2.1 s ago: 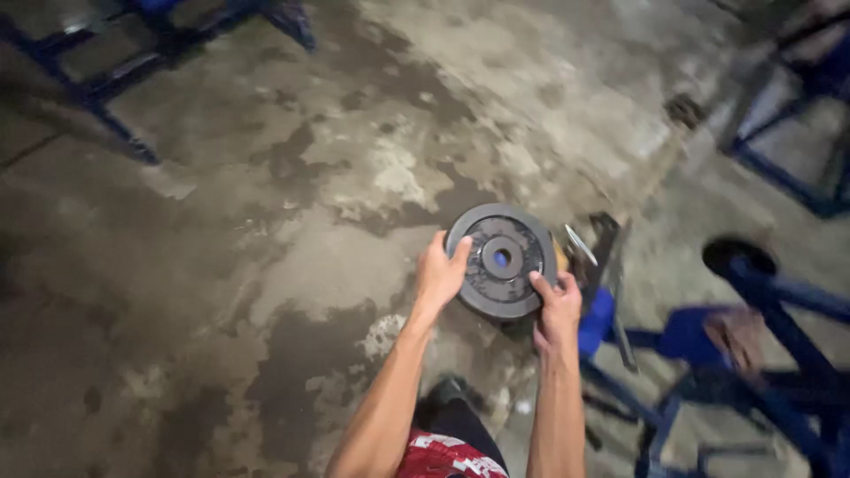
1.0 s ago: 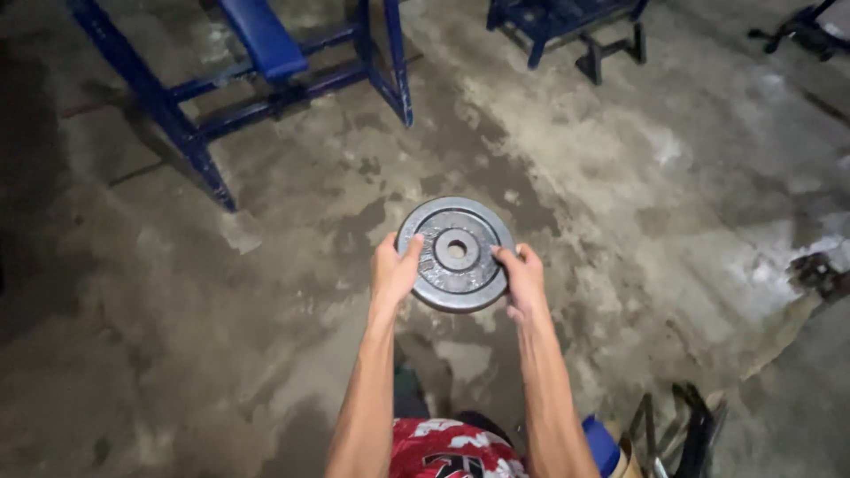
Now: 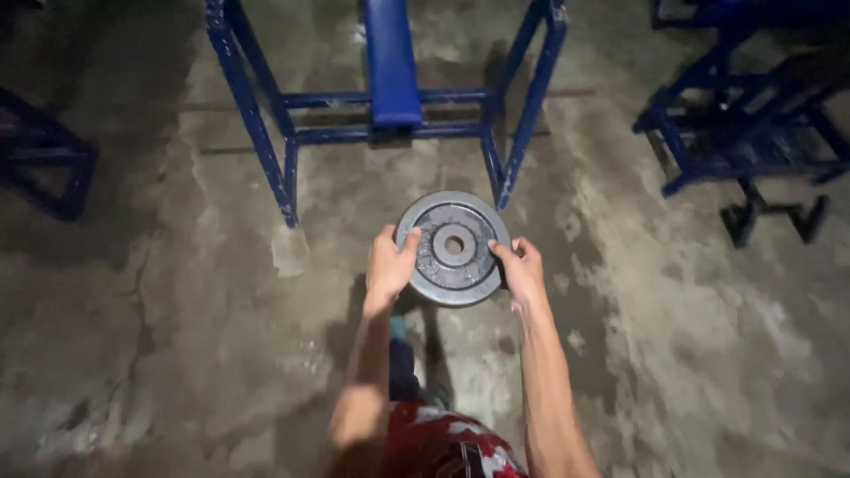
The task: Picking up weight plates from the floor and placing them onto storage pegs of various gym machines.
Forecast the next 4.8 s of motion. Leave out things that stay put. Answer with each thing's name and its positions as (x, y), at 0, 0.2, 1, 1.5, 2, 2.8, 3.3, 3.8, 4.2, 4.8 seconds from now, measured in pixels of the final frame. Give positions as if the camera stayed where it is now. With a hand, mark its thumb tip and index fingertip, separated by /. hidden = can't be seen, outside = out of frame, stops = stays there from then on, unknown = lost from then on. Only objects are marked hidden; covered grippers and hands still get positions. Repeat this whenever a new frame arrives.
gray metal weight plate: (453, 247) (444, 195) (410, 72) (402, 43) (400, 54) (392, 63) (397, 24) hidden hidden hidden
left hand: (417, 230)/(407, 231) (410, 181)/(401, 187) (386, 72)/(377, 95) (381, 45)/(376, 54) (381, 56)/(374, 63) (383, 73)/(376, 64) (395, 31)/(389, 30) (476, 49)/(485, 49) (509, 125)/(525, 133) (624, 259)/(645, 273)
right hand: (491, 251)/(500, 258) (478, 194)/(486, 202) (436, 61)/(441, 70) (423, 39)/(430, 38) (416, 53)/(420, 59) (401, 77)/(407, 72) (410, 28)/(416, 25) (482, 44)/(498, 48) (496, 139)/(510, 152) (592, 318)/(604, 346)

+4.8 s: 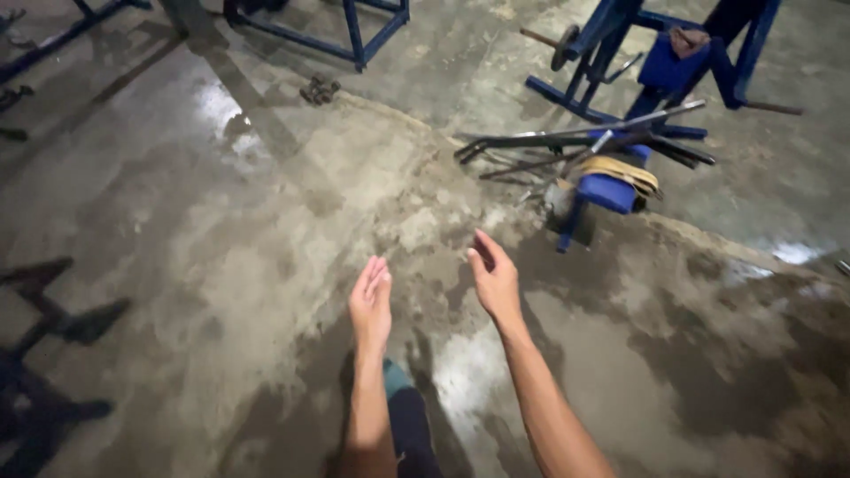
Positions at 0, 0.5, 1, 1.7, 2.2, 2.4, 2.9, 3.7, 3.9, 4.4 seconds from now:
small dark brown weight plate: (566, 48) (566, 48) (566, 48) (566, 48) (566, 48) (566, 48) (566, 48) (566, 48) (566, 48) (460, 81)
left hand: (385, 276)/(374, 258) (407, 128)/(402, 120) (423, 37)/(421, 34) outside outside outside outside outside (486, 9)/(495, 10) (459, 62)/(469, 67)
right hand: (471, 252)/(478, 232) (481, 121)/(492, 112) (486, 42)/(492, 38) outside outside outside outside (496, 3)/(504, 11) (490, 26)/(497, 32) (459, 47)/(466, 51)

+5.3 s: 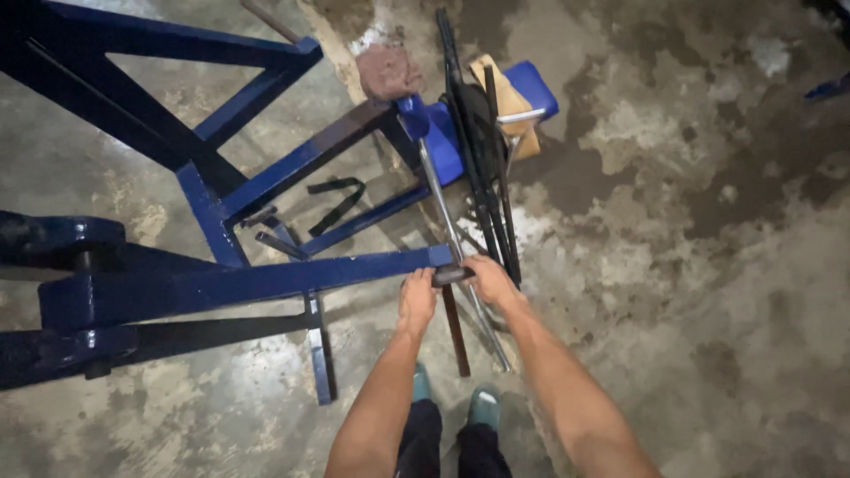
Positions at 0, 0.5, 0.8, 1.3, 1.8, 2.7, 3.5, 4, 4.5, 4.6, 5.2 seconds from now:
small dark brown weight plate: (452, 275) (432, 281) (421, 265) (418, 332) (498, 379) outside outside outside outside outside outside
left hand: (436, 289)/(431, 272) (416, 301)/(413, 283) (405, 291)/(404, 275) (398, 338)/(398, 321) (459, 333)/(465, 309) (732, 297)/(759, 280) outside outside outside outside outside
right hand: (465, 282)/(462, 264) (454, 297)/(453, 275) (451, 284)/(445, 269) (441, 340)/(445, 325) (496, 353)/(514, 338) (788, 350)/(825, 350) outside outside outside outside outside

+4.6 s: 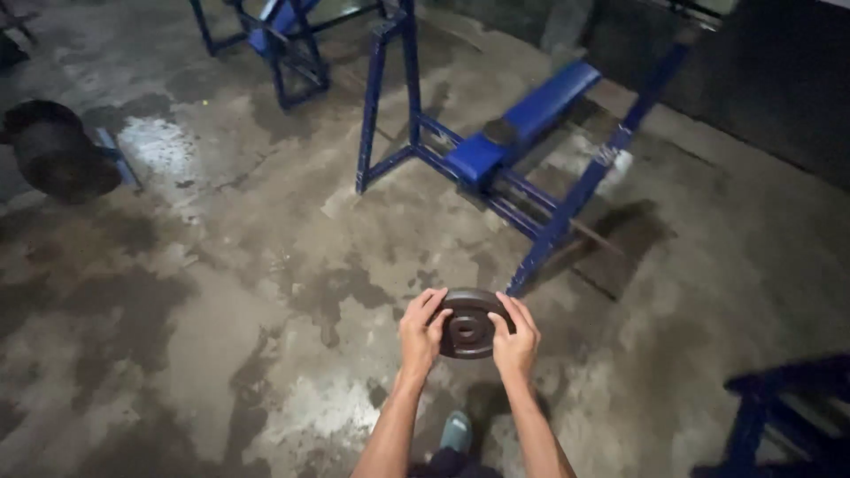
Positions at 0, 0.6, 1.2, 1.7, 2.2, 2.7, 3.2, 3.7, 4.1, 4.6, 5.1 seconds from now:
small dark brown weight plate: (466, 324) (468, 211) (485, 130) (500, 76) (509, 87) (506, 112) (501, 127) (502, 134) (496, 144) (510, 134) hidden
left hand: (446, 304)/(442, 285) (452, 200)/(447, 184) (471, 120)/(471, 107) (487, 68)/(492, 60) (493, 80)/(507, 75) (499, 103)/(507, 96) (498, 109)/(495, 110) (497, 123)/(498, 120) (491, 130)/(494, 125) (508, 128)/(513, 122) (547, 135)/(560, 137)
right hand: (491, 307)/(499, 289) (487, 202)/(491, 184) (503, 121)/(510, 109) (514, 81)/(519, 71) (523, 85)/(532, 80) (520, 109)/(526, 110) (513, 131)/(520, 127) (517, 134)/(521, 132) (510, 144)/(509, 155) (518, 141)/(529, 140) (536, 158)/(551, 167)

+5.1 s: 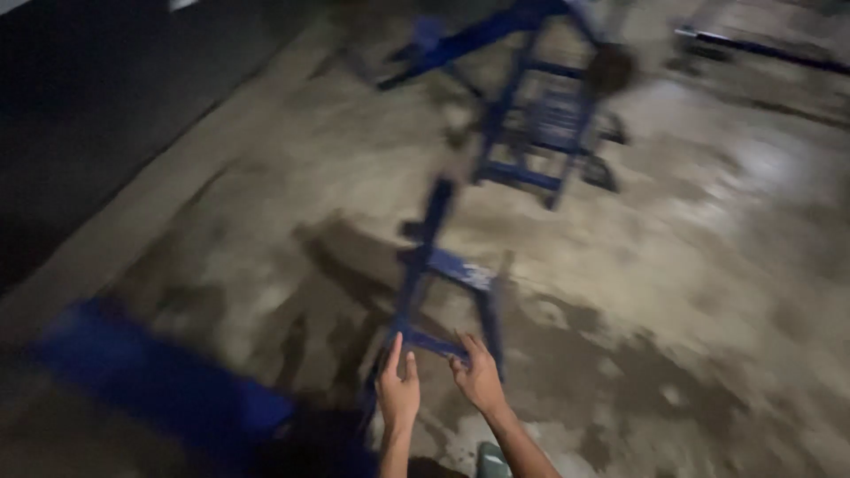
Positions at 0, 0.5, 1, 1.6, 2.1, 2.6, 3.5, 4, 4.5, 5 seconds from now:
left hand: (411, 352)/(399, 332) (568, 364)/(563, 342) (666, 335)/(660, 315) (712, 231)/(707, 217) (745, 151)/(739, 142) (748, 90)/(736, 87) (749, 17)/(740, 16) outside outside outside
right hand: (456, 358)/(460, 333) (634, 405)/(653, 383) (750, 368)/(772, 353) (787, 252)/(799, 240) (789, 179)/(797, 172) (788, 102)/(793, 96) (792, 28)/(793, 26) outside outside outside

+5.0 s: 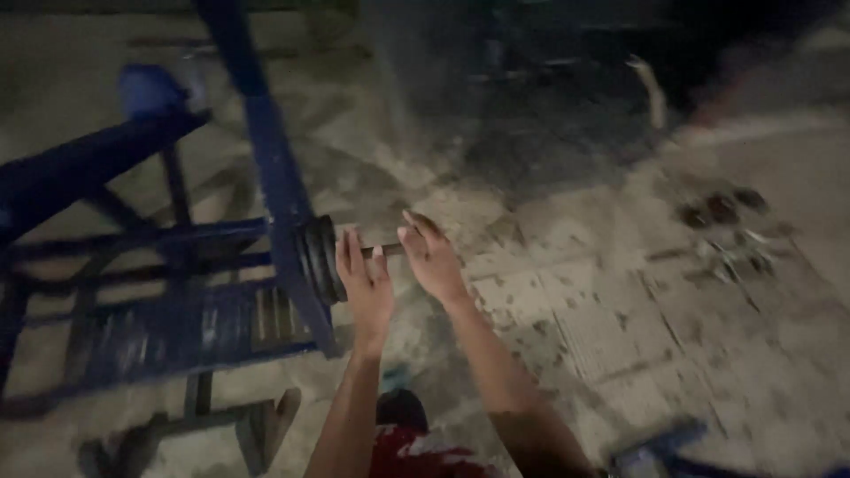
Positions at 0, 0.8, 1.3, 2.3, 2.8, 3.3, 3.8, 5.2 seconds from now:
larger black weight plate: (331, 258) (331, 258) (275, 237) (291, 232) (302, 224) (333, 229) (351, 245) outside
left hand: (383, 245)/(356, 224) (321, 177)/(289, 185) (296, 183)/(292, 230) (338, 173)/(326, 204) (359, 193)/(343, 207) (392, 199)/(378, 212) (399, 219)/(384, 233) outside
right hand: (403, 228)/(410, 210) (311, 177)/(314, 158) (287, 162)/(284, 164) (319, 155)/(313, 159) (344, 160)/(323, 151) (376, 167)/(358, 159) (388, 179)/(373, 176) outside

